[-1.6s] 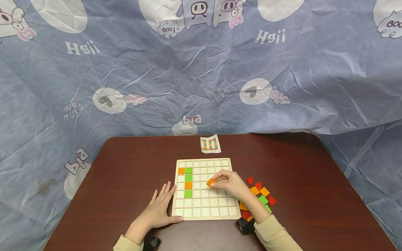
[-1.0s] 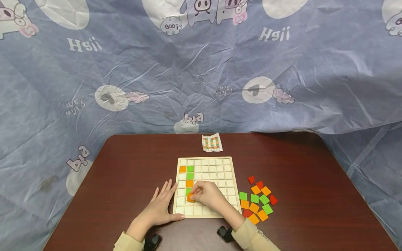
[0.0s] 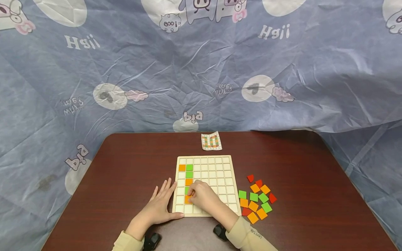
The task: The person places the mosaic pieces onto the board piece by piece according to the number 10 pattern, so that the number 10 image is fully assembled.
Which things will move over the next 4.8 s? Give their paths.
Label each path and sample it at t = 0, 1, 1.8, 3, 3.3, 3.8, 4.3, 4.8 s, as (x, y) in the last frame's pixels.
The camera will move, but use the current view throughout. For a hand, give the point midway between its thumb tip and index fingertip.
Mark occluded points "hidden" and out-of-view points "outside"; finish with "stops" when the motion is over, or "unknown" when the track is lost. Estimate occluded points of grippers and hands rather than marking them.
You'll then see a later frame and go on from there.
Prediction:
green square tile: (242, 195) (242, 195) (242, 195) (243, 196) (241, 194) (211, 185) (185, 191) (179, 195)
right hand: (194, 199) (204, 193) (237, 187) (246, 197) (245, 196) (215, 186) (189, 191) (183, 195)

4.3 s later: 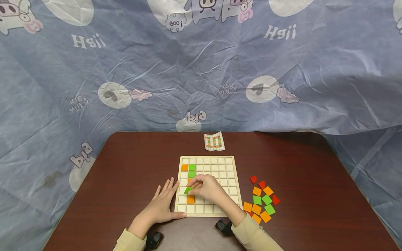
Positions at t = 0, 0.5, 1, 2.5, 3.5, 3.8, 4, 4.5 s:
green square tile: (188, 190) (182, 195) (181, 198) stops
orange square tile: (257, 191) (257, 191) (257, 191) hidden (258, 193) (258, 193) (258, 193) (243, 184)
right hand: (192, 191) (186, 195) (185, 198) (235, 187) (259, 193) (259, 195) (260, 196) (246, 186)

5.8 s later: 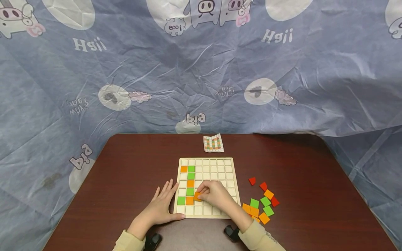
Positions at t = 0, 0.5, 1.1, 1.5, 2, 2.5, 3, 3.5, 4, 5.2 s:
red quarter-circle tile: (252, 181) (252, 181) (252, 181) (252, 181) (252, 181) (252, 181) (252, 180) (252, 180) (255, 181) (222, 163)
right hand: (202, 196) (201, 200) (203, 199) (203, 200) (203, 198) (232, 176) (254, 177) (254, 182) (256, 184) (223, 164)

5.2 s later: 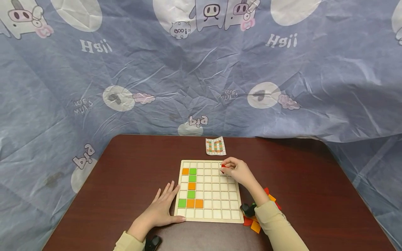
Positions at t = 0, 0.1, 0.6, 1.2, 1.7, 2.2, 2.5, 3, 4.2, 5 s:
red quarter-circle tile: (224, 166) (221, 166) (209, 168) (207, 172) stops
orange square tile: (272, 198) (272, 198) (272, 198) (272, 198) (272, 198) (272, 198) (272, 198) (272, 198) (271, 198) (255, 185)
right hand: (225, 167) (222, 167) (213, 168) (211, 171) (211, 171) (215, 168) (229, 165) (254, 170) (275, 200) (259, 188)

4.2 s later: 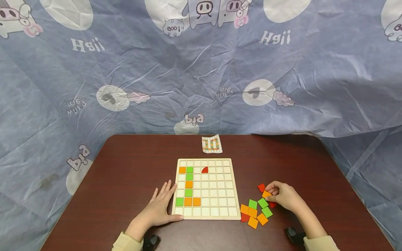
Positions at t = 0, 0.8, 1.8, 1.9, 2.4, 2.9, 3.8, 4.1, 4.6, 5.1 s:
orange square tile: (267, 195) (251, 182) (214, 164) (213, 167) (212, 170) stops
right hand: (271, 196) (255, 184) (219, 163) (217, 165) (216, 168) (217, 167) (251, 189) (256, 197) (271, 191) (264, 187)

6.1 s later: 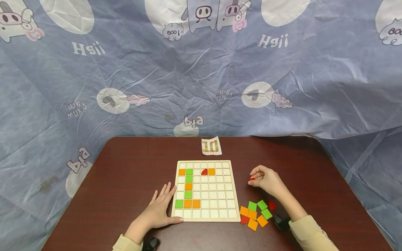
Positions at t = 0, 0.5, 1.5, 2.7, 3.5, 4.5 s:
red quarter-circle tile: (252, 179) (233, 167) (219, 172) stops
right hand: (254, 180) (236, 167) (222, 171) (243, 184) (253, 205) (254, 208)

